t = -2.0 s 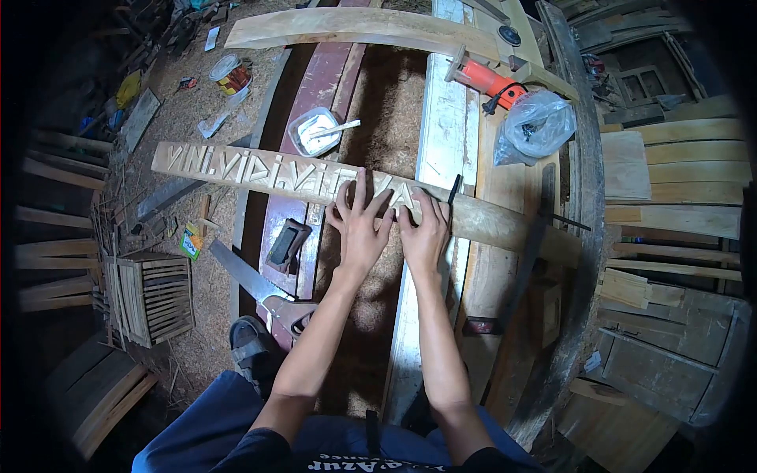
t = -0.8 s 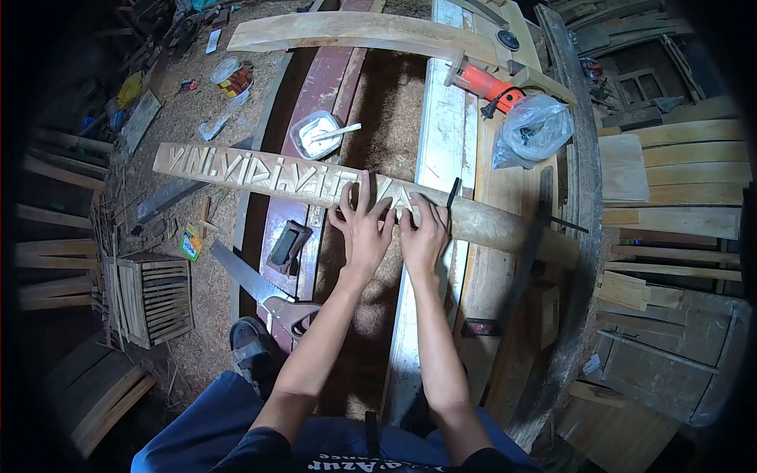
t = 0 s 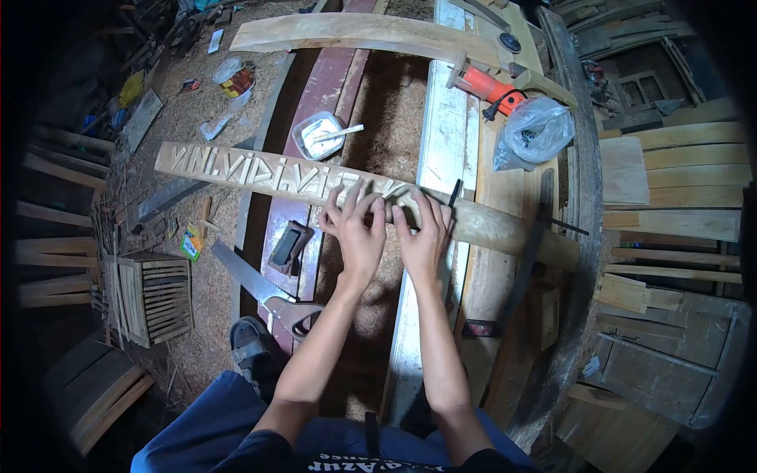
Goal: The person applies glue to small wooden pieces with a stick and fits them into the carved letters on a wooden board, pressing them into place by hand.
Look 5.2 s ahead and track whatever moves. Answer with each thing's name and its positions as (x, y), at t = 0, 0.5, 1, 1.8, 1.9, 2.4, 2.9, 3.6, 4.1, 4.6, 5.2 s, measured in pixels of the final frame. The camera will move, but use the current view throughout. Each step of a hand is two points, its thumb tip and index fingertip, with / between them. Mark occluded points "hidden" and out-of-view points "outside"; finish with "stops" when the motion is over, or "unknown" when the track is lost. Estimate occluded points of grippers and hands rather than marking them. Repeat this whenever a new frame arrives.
small pointed wooden piece: (397, 195) (418, 217) (371, 225) (302, 150) (301, 150) (299, 149) (303, 147) (303, 147) (306, 146) (306, 145) (298, 140)
thin wooden glue stick: (339, 132) (339, 132) (339, 132) (339, 132) (339, 134) (324, 138) (335, 141) (338, 136) (343, 138) (338, 139) (354, 129)
left hand: (381, 200)/(376, 192) (414, 223)/(407, 215) (358, 237)/(357, 228) (300, 159)/(300, 159) (300, 156)/(298, 155) (296, 153)/(297, 153) (297, 150)/(297, 152) (300, 151)/(299, 152) (303, 151)/(303, 151) (300, 151)/(299, 150) (293, 147)/(295, 149)
right hand: (404, 205)/(419, 188) (435, 212)/(440, 204) (400, 234)/(406, 222) (346, 133)/(375, 120) (345, 132)/(371, 120) (314, 143)/(320, 131) (324, 137)/(328, 130) (329, 133)/(332, 130) (331, 132)/(334, 128) (325, 138)/(329, 136) (343, 124)/(347, 124)

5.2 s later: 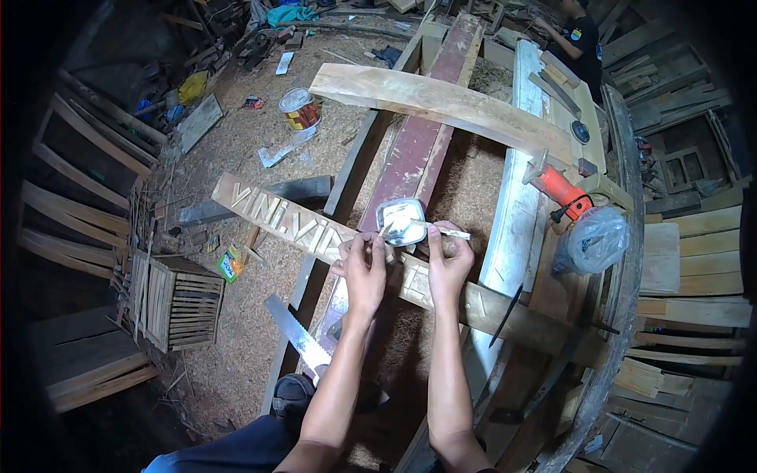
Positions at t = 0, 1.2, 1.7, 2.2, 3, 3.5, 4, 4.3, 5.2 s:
small pointed wooden piece: (384, 229) outside outside outside outside outside outside (498, 469) outside
thin wooden glue stick: (440, 229) hidden outside outside (571, 471) outside outside outside outside
left hand: (379, 237)/(378, 237) outside/(608, 468) outside/(553, 457) outside/(516, 463) outside/(516, 462) outside/(523, 459) outside/(518, 451) outside/(511, 444) outside
right hand: (434, 226)/(436, 224) outside/(665, 467) outside outside (562, 466)/(582, 458) outside/(580, 463) outside/(568, 465) outside/(564, 470) outside

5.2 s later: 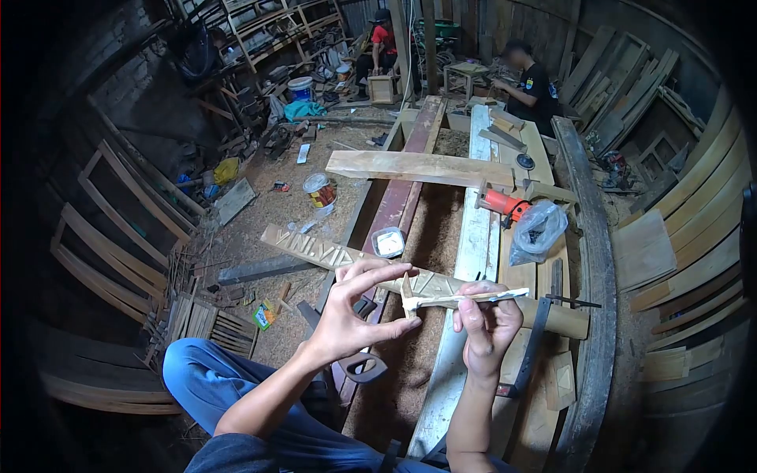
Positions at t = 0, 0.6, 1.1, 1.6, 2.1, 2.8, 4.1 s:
small pointed wooden piece: (407, 297) (406, 298) (409, 306) (410, 309) stops
thin wooden glue stick: (466, 298) (472, 303) (475, 296) (479, 301) (475, 299) (479, 299) (487, 297)
left hand: (403, 318)/(403, 262) (406, 327)/(408, 268) (409, 334)/(413, 275) (408, 336)/(413, 276) (408, 338)/(416, 278) (409, 341)/(419, 280) (407, 343)/(416, 284)
right hand: (465, 299)/(467, 290) (472, 303)/(476, 290) (471, 300)/(476, 286) (490, 296)/(496, 282) (472, 300)/(478, 286) (475, 301)/(482, 288) (486, 297)/(494, 284)

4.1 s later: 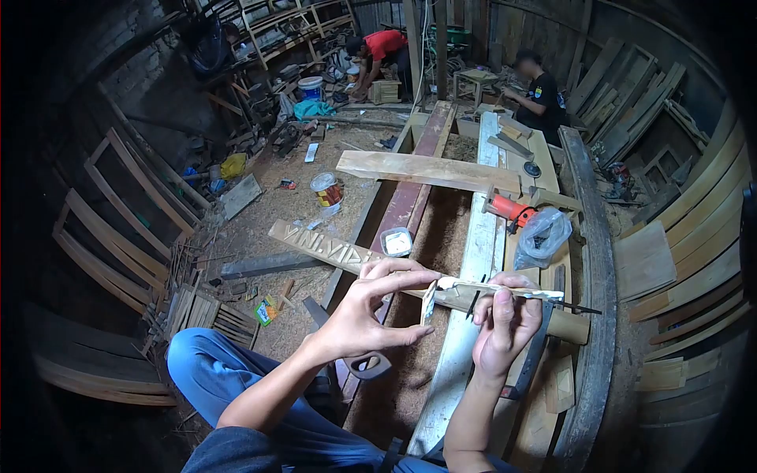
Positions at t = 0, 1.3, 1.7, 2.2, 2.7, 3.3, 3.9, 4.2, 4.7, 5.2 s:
small pointed wooden piece: (428, 304) (429, 304) (429, 304) (429, 303) (430, 304) (425, 296) (416, 282) (415, 281) (421, 283) (422, 286)
thin wooden glue stick: (500, 290) (498, 294) (500, 294) (497, 300) (495, 294) (481, 285) (482, 279) (489, 281) (484, 280) (479, 281)
left hand: (423, 333)/(434, 276) (423, 331)/(433, 276) (422, 331)/(433, 276) (422, 330)/(433, 275) (421, 330)/(433, 275) (422, 323)/(429, 264) (420, 310)/(419, 254) (421, 308)/(418, 250) (426, 311)/(424, 254) (425, 313)/(425, 253)
right hand: (500, 290)/(507, 278) (496, 296)/(504, 282) (499, 296)/(506, 282) (497, 300)/(506, 287) (494, 296)/(501, 284) (481, 287)/(486, 274) (483, 281)/(487, 269) (493, 285)/(488, 272) (491, 283)/(481, 272) (491, 283)/(479, 275)

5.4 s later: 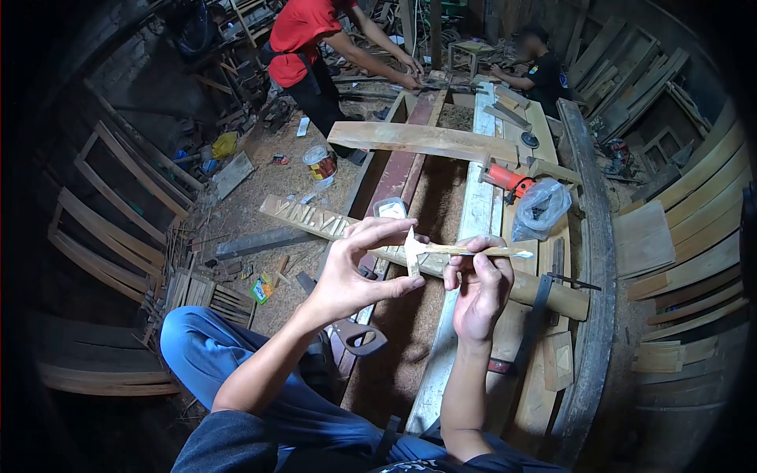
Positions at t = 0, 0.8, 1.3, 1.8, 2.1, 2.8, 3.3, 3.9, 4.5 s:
left hand: (418, 284)/(413, 221) (420, 289)/(412, 223) (417, 280)/(403, 212) (419, 285)/(407, 219) (419, 292)/(415, 227) (416, 292)/(407, 224) (411, 296)/(400, 226) (418, 298)/(410, 231) (416, 300)/(409, 230)

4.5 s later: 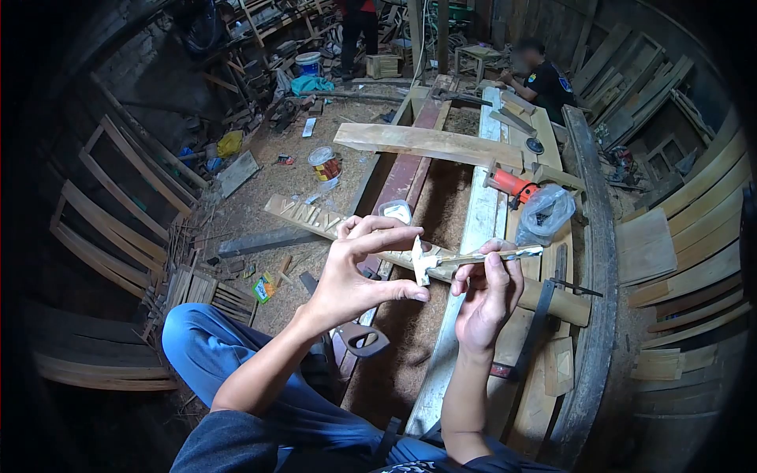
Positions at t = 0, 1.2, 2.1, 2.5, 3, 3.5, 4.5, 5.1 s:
thin wooden glue stick: (480, 257) (479, 262) (464, 257) (444, 257) (444, 258) (440, 262) (438, 271) (439, 270)
left hand: (423, 301)/(417, 232) (422, 298)/(416, 226) (423, 293)/(417, 222) (421, 304)/(425, 233) (425, 310)/(431, 239) (423, 305)/(425, 233) (419, 290)/(415, 220) (418, 289)/(414, 219)
right hand: (496, 252)/(482, 244) (497, 252)/(481, 247) (469, 264)/(468, 247) (444, 265)/(446, 250) (446, 263)/(444, 252) (446, 266)/(444, 253) (452, 274)/(444, 263) (450, 272)/(444, 258)

